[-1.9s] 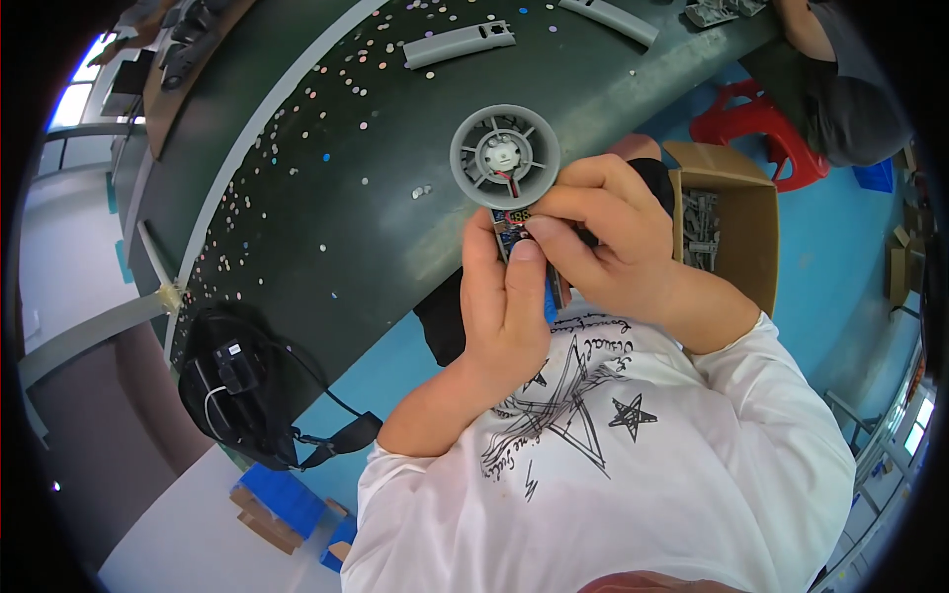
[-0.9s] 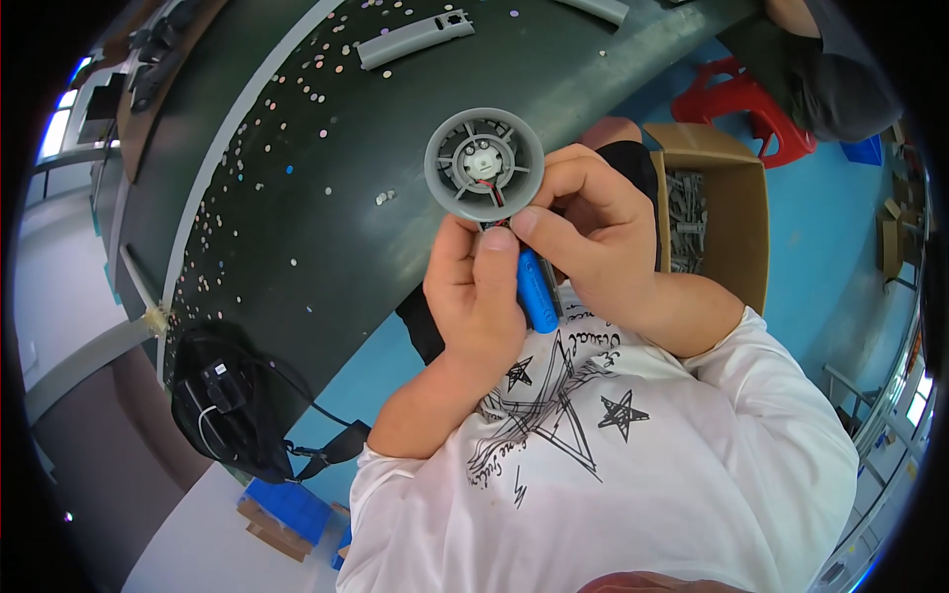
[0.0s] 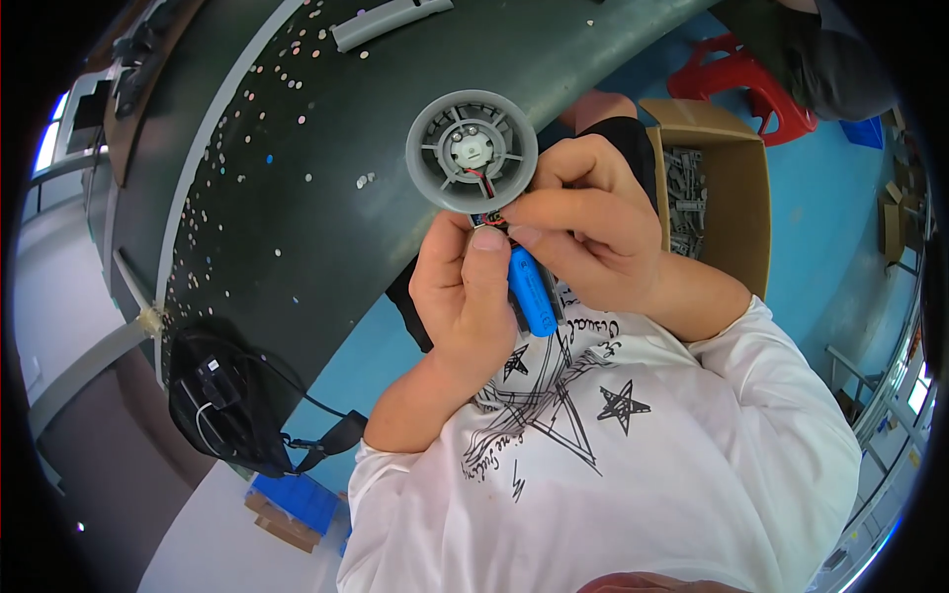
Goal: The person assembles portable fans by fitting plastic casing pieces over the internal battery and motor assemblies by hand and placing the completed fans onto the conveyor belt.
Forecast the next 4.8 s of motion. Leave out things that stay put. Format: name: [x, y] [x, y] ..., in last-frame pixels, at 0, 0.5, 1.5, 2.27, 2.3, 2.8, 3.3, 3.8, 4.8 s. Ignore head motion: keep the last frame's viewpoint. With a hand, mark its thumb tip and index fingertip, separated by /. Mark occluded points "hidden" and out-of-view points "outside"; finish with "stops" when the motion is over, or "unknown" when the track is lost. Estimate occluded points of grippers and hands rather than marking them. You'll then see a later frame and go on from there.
gray portable fan body: [483, 193] [508, 206] [469, 195] [394, 186] [395, 185] [396, 170] [397, 169] [403, 167] [420, 209]
gray plastic handle cover: hidden hidden hidden [534, 40] [525, 67] [456, 186] [446, 194] [443, 199] [491, 224]
left hand: [482, 226]/[499, 193] [484, 230]/[506, 196] [478, 219]/[485, 182] [406, 207]/[431, 184] [406, 205]/[431, 185] [402, 210]/[411, 158] [445, 216]/[418, 158] [451, 213]/[414, 157] [478, 243]/[292, 174]
right hand: [528, 235]/[515, 218] [545, 248]/[533, 246] [564, 190]/[541, 171] [560, 66]/[537, 7] [563, 97]/[532, 39] [521, 208]/[491, 158] [510, 218]/[482, 165] [500, 216]/[476, 167] [539, 256]/[521, 193]

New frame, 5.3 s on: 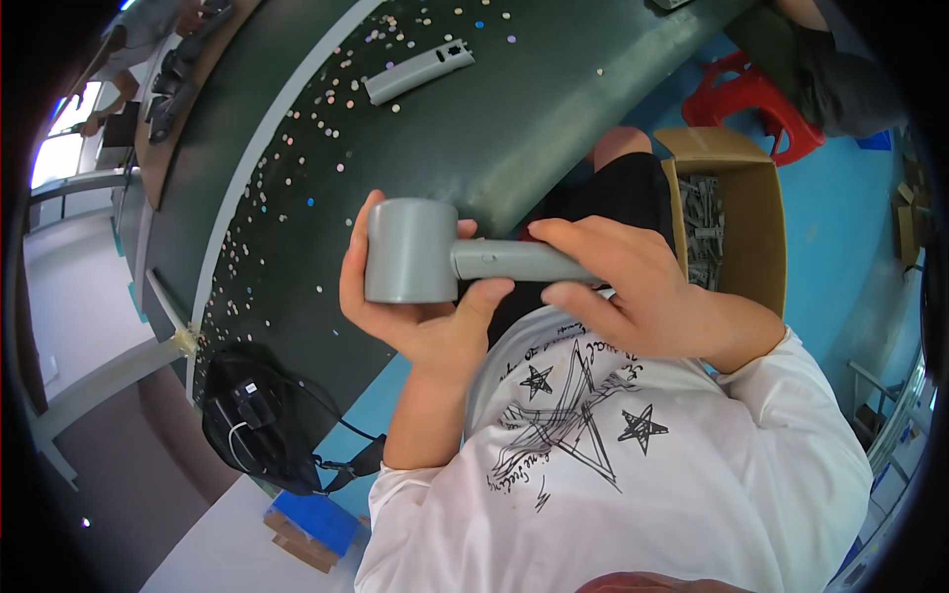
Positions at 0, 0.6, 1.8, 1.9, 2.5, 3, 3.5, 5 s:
gray portable fan body: [455, 258] [469, 238] [431, 222] [431, 218] outside [209, 32] stops
gray plastic handle cover: [522, 270] [494, 255] [450, 250] [437, 240] outside [206, 26] [182, 14] hidden
gray plastic handle cover: [418, 71] [418, 71] [418, 71] [418, 71] [418, 71] [418, 71] [409, 83] outside
left hand: [514, 287]/[348, 235] [531, 277]/[376, 200] [476, 252]/[345, 188] [477, 245]/[355, 180] [519, 86]/[514, 92] [532, 122]/[524, 98] [537, 116]/[524, 124] [545, 116]/[534, 124]
right hand: [561, 285]/[547, 230] [559, 286]/[515, 250] [544, 237]/[493, 212] [542, 229]/[494, 210] outside [249, 18]/[246, 16] [406, 77]/[382, 63] outside

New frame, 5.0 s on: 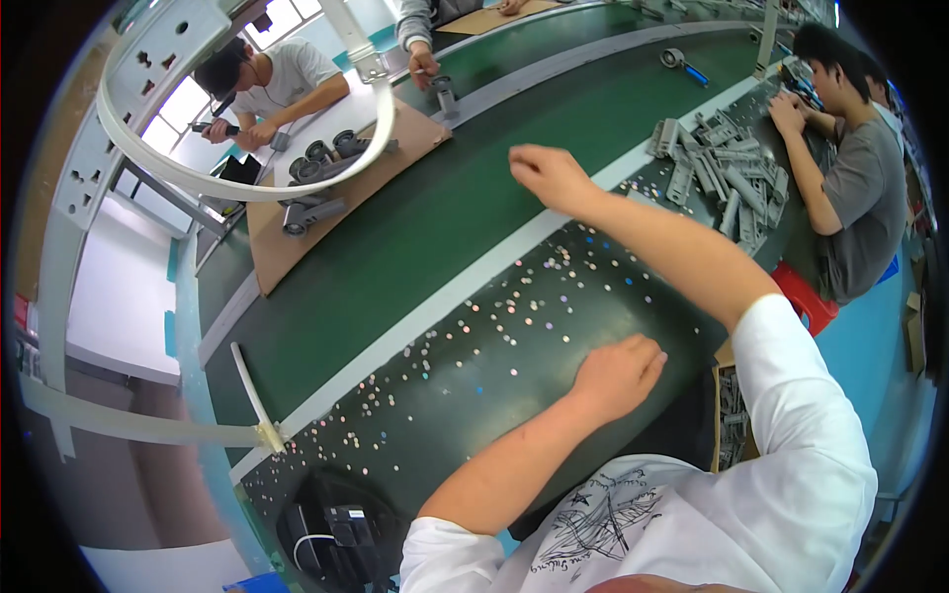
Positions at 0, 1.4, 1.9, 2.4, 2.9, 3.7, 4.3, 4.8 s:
assembled gray portable fan: [445, 98] [660, 412] [655, 445] [645, 451] [636, 447] [618, 473] [606, 457] [593, 462]
left hand: [658, 359]/[647, 361] [629, 434]/[604, 357] [647, 470]/[585, 399] [650, 482]/[583, 401] [653, 474]/[567, 412] [663, 500]/[563, 430] [615, 443]/[586, 409] [607, 453]/[578, 415]
right hand: [517, 167]/[516, 165] [691, 458]/[675, 406] [673, 470]/[689, 432] [672, 466]/[683, 444] [656, 468]/[664, 435] [646, 504]/[656, 477] [625, 483]/[628, 485] [608, 490]/[594, 458]

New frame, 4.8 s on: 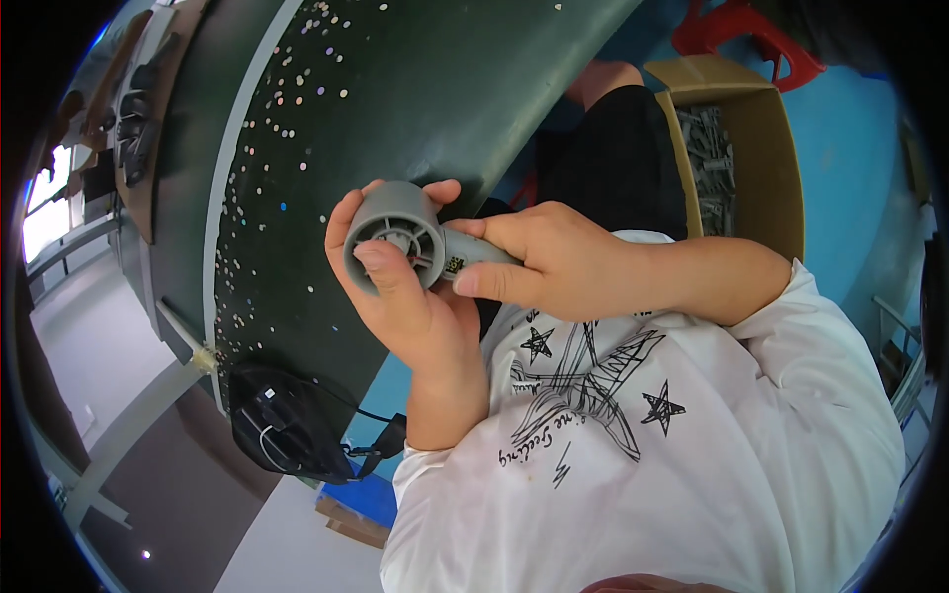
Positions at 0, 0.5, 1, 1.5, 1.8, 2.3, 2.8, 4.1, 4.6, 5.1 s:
gray plastic handle cover: outside outside outside outside outside outside [438, 47] stops
assembled gray portable fan: [440, 249] [401, 239] [281, 291] [240, 331] [251, 337] stops
gray portable fan body: hidden hidden hidden hidden [171, 58] [238, 282] [268, 326] [377, 279] [380, 278] [414, 252]
left hand: [364, 248]/[357, 194] [319, 297]/[323, 182] [258, 269]/[229, 279] [259, 318]/[228, 317] [293, 166]/[306, 125] [300, 256]/[370, 157] [399, 278]/[445, 187] [434, 247]/[477, 194] [450, 261]/[491, 210] [455, 264]/[505, 206]
right hand: [468, 291]/[453, 240] [503, 283]/[475, 239] [425, 16]/outside unknown

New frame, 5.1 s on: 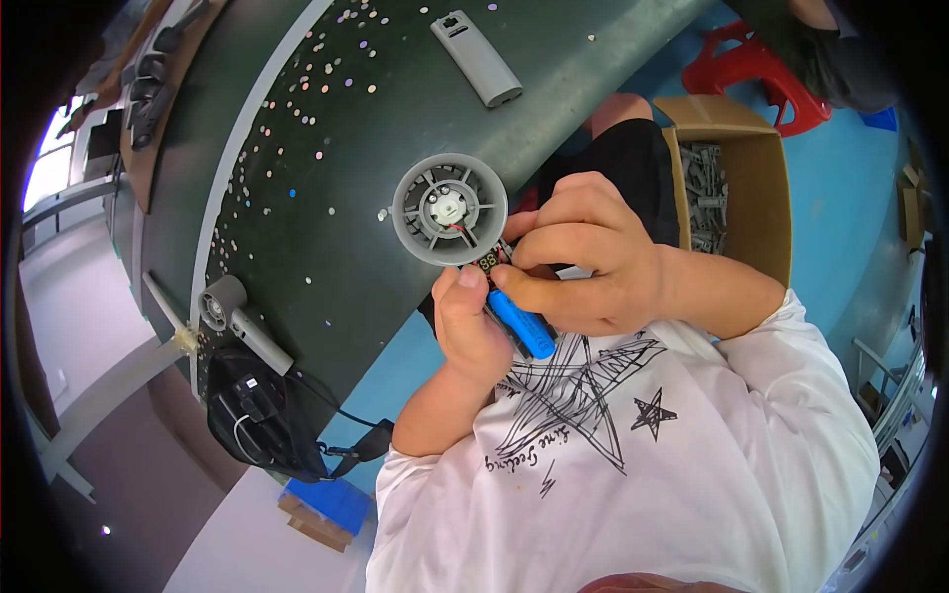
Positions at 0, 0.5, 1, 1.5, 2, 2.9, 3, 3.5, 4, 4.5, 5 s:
gray plastic handle cover: [477, 58] [477, 58] [477, 58] [477, 58] [476, 114] [488, 262] [484, 260] [448, 245] [499, 247] [519, 259] [513, 258]
gray portable fan body: [473, 249] [488, 262] [491, 267] [474, 251] [387, 242] [416, 246] [414, 244] [394, 234] [429, 231] [460, 238] [448, 246]
left hand: [465, 272]/[517, 222] [488, 286]/[531, 231] [481, 296]/[535, 225] [466, 283]/[528, 224] [391, 256]/[420, 195] [474, 276]/[454, 205] [470, 279]/[463, 208] [418, 256]/[456, 195] [427, 271]/[363, 198] [516, 267]/[368, 204] [501, 271]/[352, 223]
right hand: [539, 301]/[512, 284] [556, 304]/[527, 280] [558, 314]/[537, 279] [544, 299]/[521, 264] [509, 143]/[480, 92] [533, 277]/[486, 228] [535, 276]/[487, 227] [511, 283]/[468, 227] [539, 290]/[516, 236] [556, 283]/[532, 225] [532, 282]/[532, 220]

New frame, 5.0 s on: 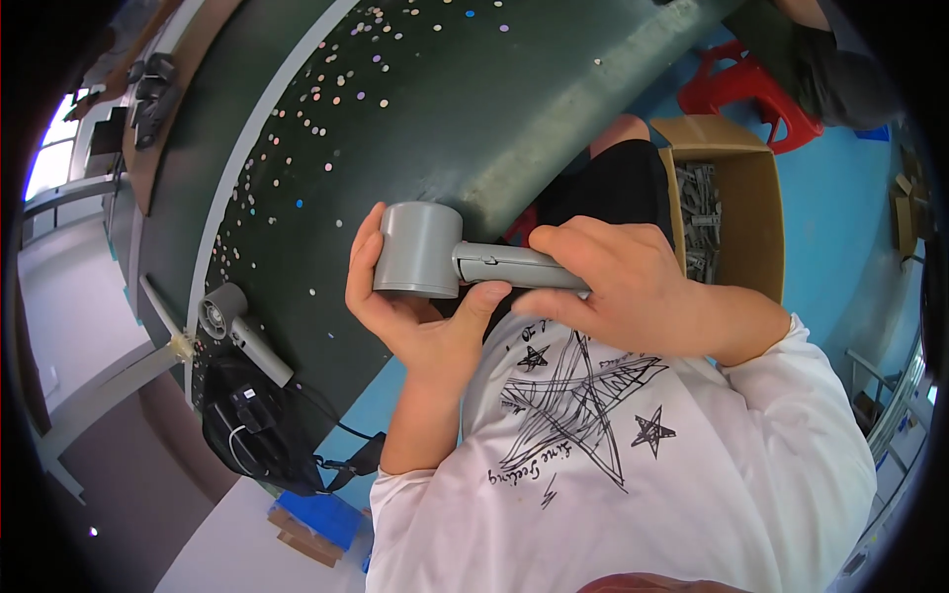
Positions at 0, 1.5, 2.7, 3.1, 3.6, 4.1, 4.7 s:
gray plastic handle cover: [523, 273] [504, 243] [521, 290] [401, 203] [231, 31] [114, 163] hidden
assembled gray portable fan: [239, 328] [239, 328] [239, 328] [239, 328] [239, 328] [239, 328] [248, 248]
gray portable fan body: [460, 259] [415, 216] [444, 262] [294, 164] [204, 38] [109, 179] hidden
left hand: [511, 285]/[365, 232] [413, 209]/[328, 144] [472, 227]/[406, 132] [431, 137]/[321, 64] [306, 103]/[328, 103] [375, 86]/[372, 80] [278, 113]/[332, 76]
right hand: [539, 296]/[541, 237] [519, 180]/[492, 265] [542, 188]/[487, 252] [494, 136]/[448, 178] [251, 18]/[266, 20] [184, 247]/[186, 219] [312, 211]/[220, 149]

